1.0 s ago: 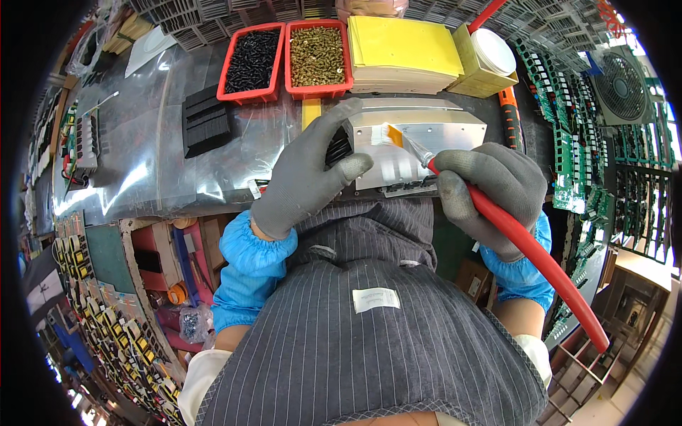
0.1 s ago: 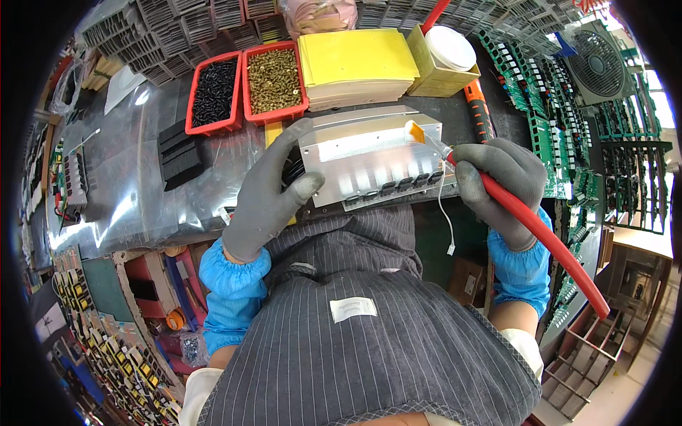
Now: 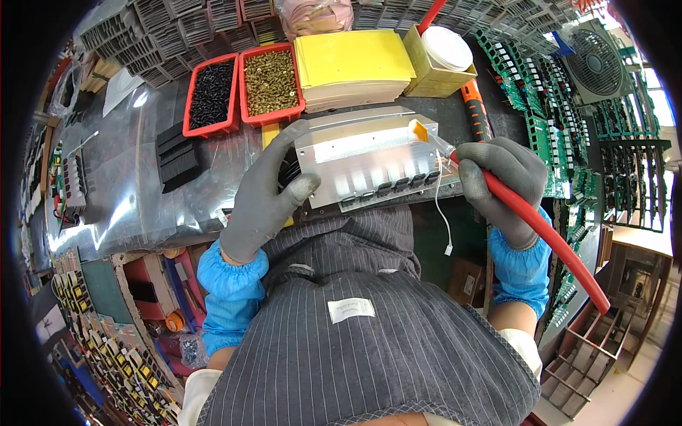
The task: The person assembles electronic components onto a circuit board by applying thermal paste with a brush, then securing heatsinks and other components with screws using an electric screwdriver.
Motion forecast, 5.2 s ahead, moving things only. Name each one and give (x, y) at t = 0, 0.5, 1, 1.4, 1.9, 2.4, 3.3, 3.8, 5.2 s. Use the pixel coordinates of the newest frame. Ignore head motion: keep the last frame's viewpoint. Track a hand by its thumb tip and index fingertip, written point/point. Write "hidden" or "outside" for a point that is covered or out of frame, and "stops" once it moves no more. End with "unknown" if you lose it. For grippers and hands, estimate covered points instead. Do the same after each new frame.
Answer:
aluminium heatsink housing with circuit board: (369, 160) (367, 157) (368, 161) (363, 184) (372, 147) (372, 151) (372, 157) (372, 154) (368, 166)
red-handled brush: (524, 211) (528, 198) (539, 184) (441, 194) (452, 190) (454, 190) (533, 43) (516, 72) (461, 107)
left hand: (320, 178)/(302, 127) (319, 178)/(302, 126) (322, 189)/(304, 133) (336, 240)/(290, 150) (324, 197)/(299, 123) (336, 199)/(291, 116) (337, 194)/(294, 127) (339, 193)/(298, 127) (348, 217)/(309, 140)
right hand: (467, 163)/(466, 155) (473, 166)/(470, 156) (505, 162)/(499, 139) (409, 182)/(423, 136) (421, 165)/(468, 128) (429, 163)/(462, 134) (489, 37)/(488, 36) (481, 55)/(481, 48) (394, 124)/(394, 135)

